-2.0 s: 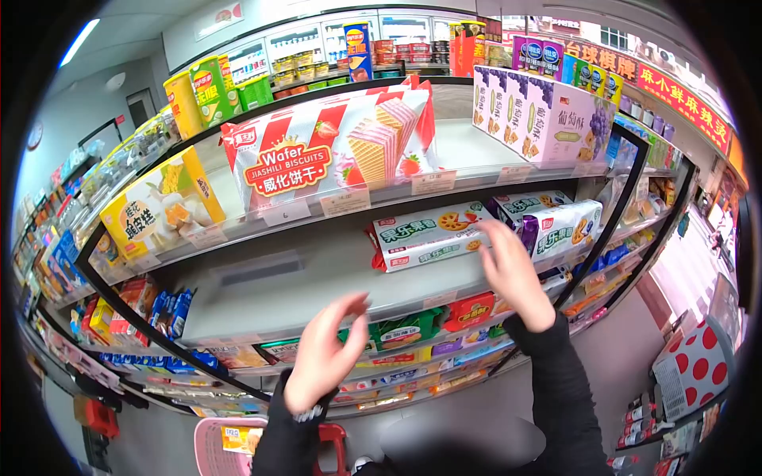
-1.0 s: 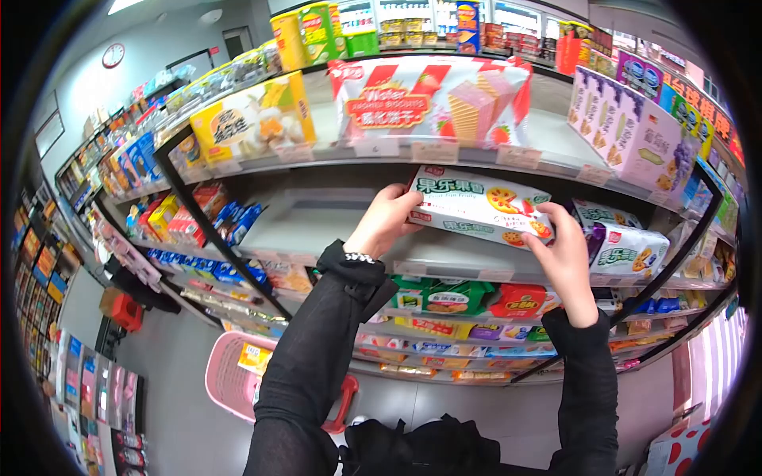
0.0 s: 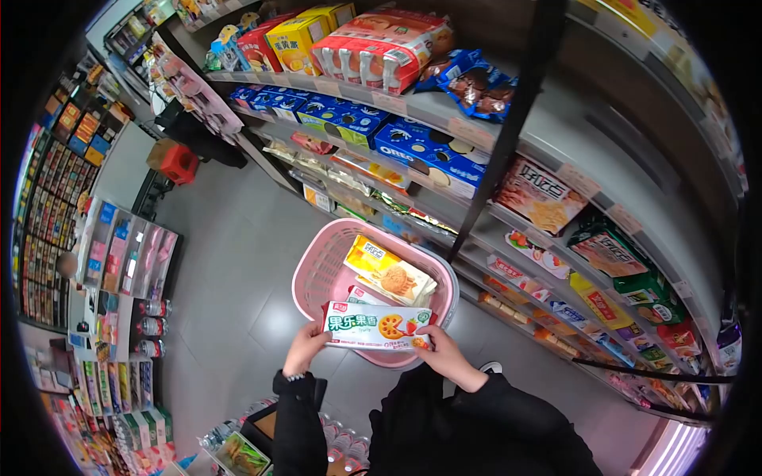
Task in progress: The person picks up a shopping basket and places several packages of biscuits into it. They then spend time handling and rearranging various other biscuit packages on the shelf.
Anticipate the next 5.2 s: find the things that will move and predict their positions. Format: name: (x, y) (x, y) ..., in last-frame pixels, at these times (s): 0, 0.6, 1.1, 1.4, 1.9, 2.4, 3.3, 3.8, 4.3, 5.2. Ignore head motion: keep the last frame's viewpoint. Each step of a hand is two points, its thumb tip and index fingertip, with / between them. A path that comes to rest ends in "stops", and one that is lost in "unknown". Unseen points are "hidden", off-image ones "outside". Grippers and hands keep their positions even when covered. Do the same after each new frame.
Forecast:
white strawberry biscuit pack with red ends: (377, 326) (378, 309) (378, 315) (380, 312) stops
white blueberry biscuit pack with purple ends: hidden hidden hidden hidden hidden hidden (727, 343) hidden (648, 340) (380, 321)
left hand: (330, 334)/(332, 328) (348, 300)/(341, 298) (351, 311)/(348, 315) (357, 297)/(358, 298) (464, 320)/(465, 311) (700, 367)/(709, 351) (726, 346)/(729, 323) unknown
right hand: (415, 348)/(419, 332) (391, 325)/(393, 326) (385, 329)/(393, 331) (381, 342)/(377, 339) (531, 375)/(531, 358) unknown

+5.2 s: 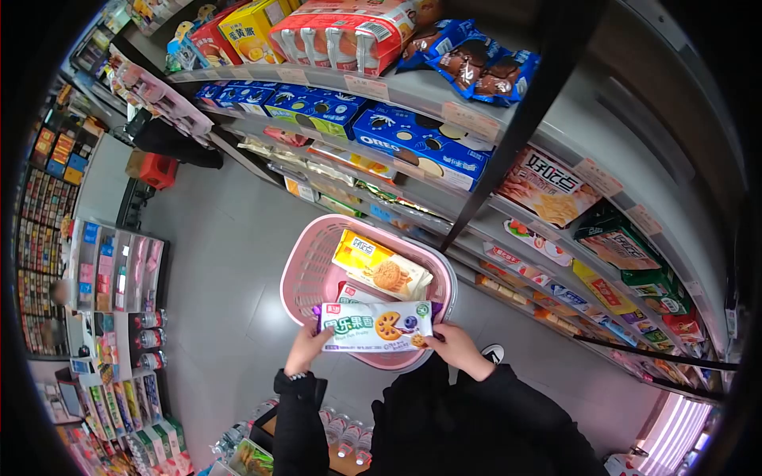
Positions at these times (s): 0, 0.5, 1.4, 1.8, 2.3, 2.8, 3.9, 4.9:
white blueberry biscuit pack with purple ends: (376, 326) (369, 312) (372, 316) (372, 316) (372, 316) (372, 316) (372, 316) hidden
white blueberry biscuit pack with purple ends: (736, 304) (736, 304) (736, 304) (736, 304) (729, 299) (730, 300) (638, 340) (367, 309)
left hand: (332, 329)/(332, 323) (333, 305)/(331, 302) (412, 311)/(411, 301) (612, 357)/(609, 337) unknown
right hand: (425, 340)/(429, 332) (385, 334)/(385, 330) (508, 334)/(498, 320) (671, 384)/(670, 365) unknown

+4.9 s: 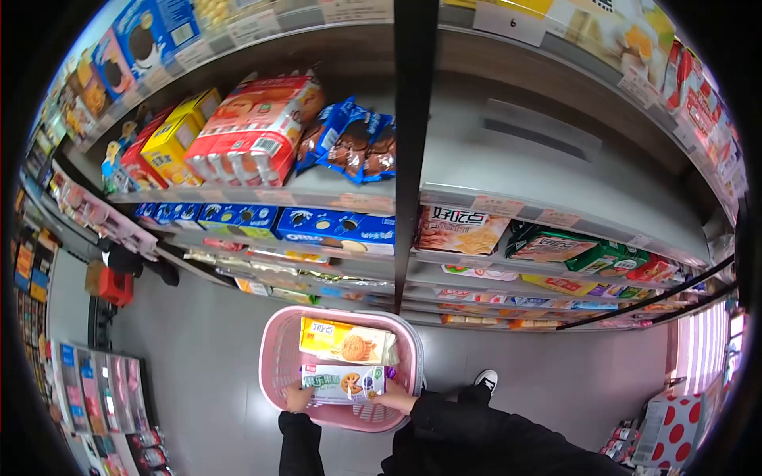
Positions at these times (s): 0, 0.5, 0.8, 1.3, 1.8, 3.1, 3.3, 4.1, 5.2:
left hand: (311, 389)/(311, 383) (311, 386)/(302, 383) (355, 386)/(346, 371) (483, 379)/(478, 365) (530, 373)/(526, 361) (591, 312)/(590, 304) (630, 309)/(627, 301) (669, 300)/(668, 293) (643, 280)/(639, 260)
right hand: (367, 400)/(365, 383) (375, 395)/(376, 387) (422, 398)/(412, 390) (539, 383)/(526, 369) (577, 357)/(566, 347) (648, 322)/(643, 310) (672, 306)/(672, 297) (673, 282)/(673, 273) (670, 276)/(669, 273)

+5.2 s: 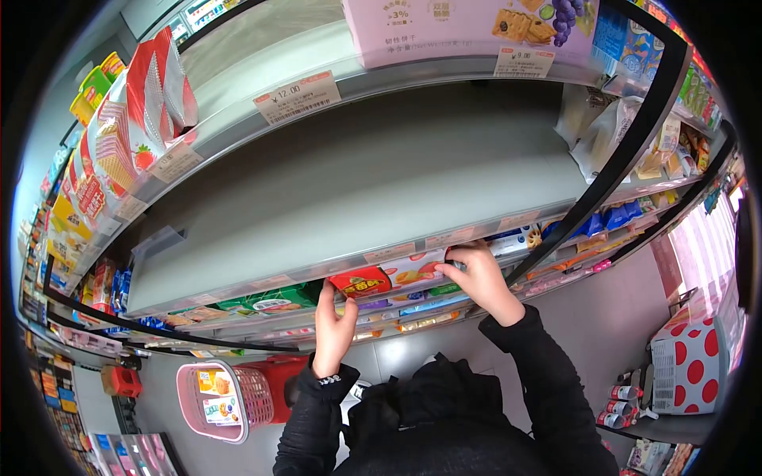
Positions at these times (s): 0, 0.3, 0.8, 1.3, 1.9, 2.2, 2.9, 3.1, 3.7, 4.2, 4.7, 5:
red and white strawberry pastry pack: (387, 276) (387, 278) (414, 322) (461, 187) (467, 161) (477, 145) (483, 142) stops
red and white strawberry pastry pack: hidden hidden hidden hidden hidden hidden hidden hidden hidden (406, 293) (447, 269) (478, 133)
left hand: (351, 300)/(337, 275) (351, 312)/(336, 286) (351, 373)/(345, 340) (388, 234)/(374, 180) (413, 200)/(420, 175) (442, 163)/(443, 164) (352, 347)/(371, 324) (361, 311)/(337, 277) (358, 265)/(354, 252) (360, 349)/(351, 327) (363, 364)/(344, 308) (418, 175)/(411, 136)
right hand: (441, 268)/(449, 259) (445, 268)/(451, 263) (484, 329)/(489, 318) (545, 191)/(539, 167) (525, 191)/(534, 148) (528, 178)/(531, 140) (439, 317)/(436, 295) (426, 270)/(433, 245) (430, 226)/(435, 209) (456, 319)/(468, 281) (530, 315)/(553, 273) (549, 160)/(565, 118)

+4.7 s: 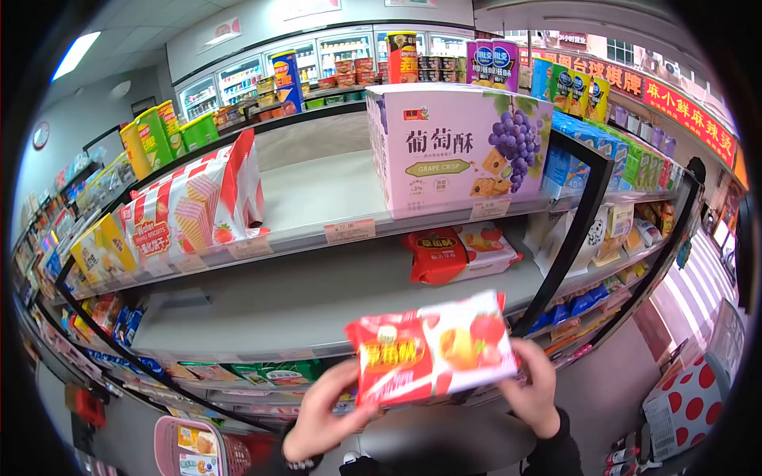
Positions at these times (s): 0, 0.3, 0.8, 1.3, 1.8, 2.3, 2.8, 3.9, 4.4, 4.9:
red and white strawberry pastry pack: (433, 349) (459, 255) (466, 245) (461, 239) stops
red and white strawberry pastry pack: hidden hidden hidden hidden hidden hidden (385, 367) (426, 379) (471, 275) (475, 282)
left hand: (375, 407)/(364, 368) (419, 286)/(415, 260) (435, 275)/(430, 251) (369, 393)/(358, 367) (364, 366)/(353, 343) (365, 369)/(351, 347) (340, 379)/(352, 374) (379, 428)/(363, 367) (417, 310)/(415, 280) (427, 320)/(413, 277)
right hand: (494, 375)/(507, 345) (506, 270)/(519, 238) (503, 257)/(526, 227) (425, 370)/(422, 350) (411, 345)/(417, 330) (406, 348)/(408, 332) (421, 358)/(413, 349) (490, 385)/(499, 349) (530, 289)/(535, 269) (516, 311)/(537, 276)

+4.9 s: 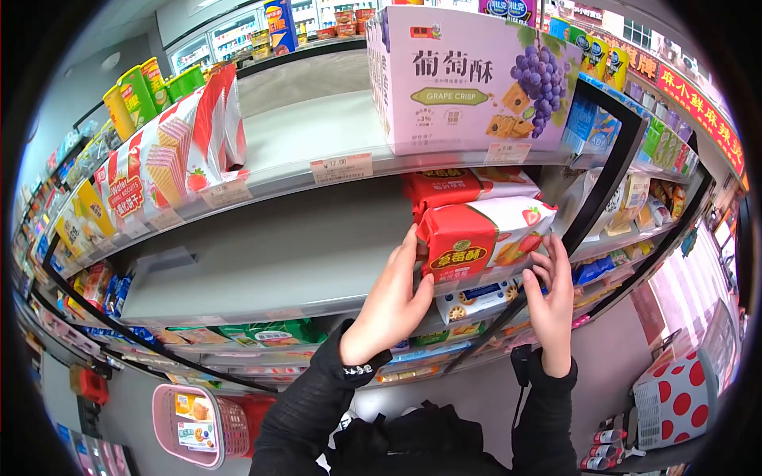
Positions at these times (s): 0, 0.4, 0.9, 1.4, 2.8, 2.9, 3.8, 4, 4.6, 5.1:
white and blue Fustua biscuit pack: (476, 299) (476, 299) (476, 299) (476, 299) (478, 301) (480, 298) (406, 356) (382, 381) (331, 276) (355, 259)
left hand: (431, 278)/(416, 226) (367, 353)/(376, 331) (336, 386)/(342, 376) (283, 380)/(288, 372) (374, 359)/(386, 353) (387, 354)/(399, 347) (377, 369)/(379, 352) (345, 403)/(349, 370) (279, 315)/(270, 249) (308, 282)/(308, 234)
right hand: (529, 274)/(554, 236) (495, 348)/(495, 323) (399, 385)/(392, 370) (358, 389)/(355, 375) (453, 326)/(448, 313) (453, 324)/(448, 312) (472, 337)/(480, 315) (437, 388)/(431, 354) (411, 299)/(438, 246) (411, 312)/(414, 274)

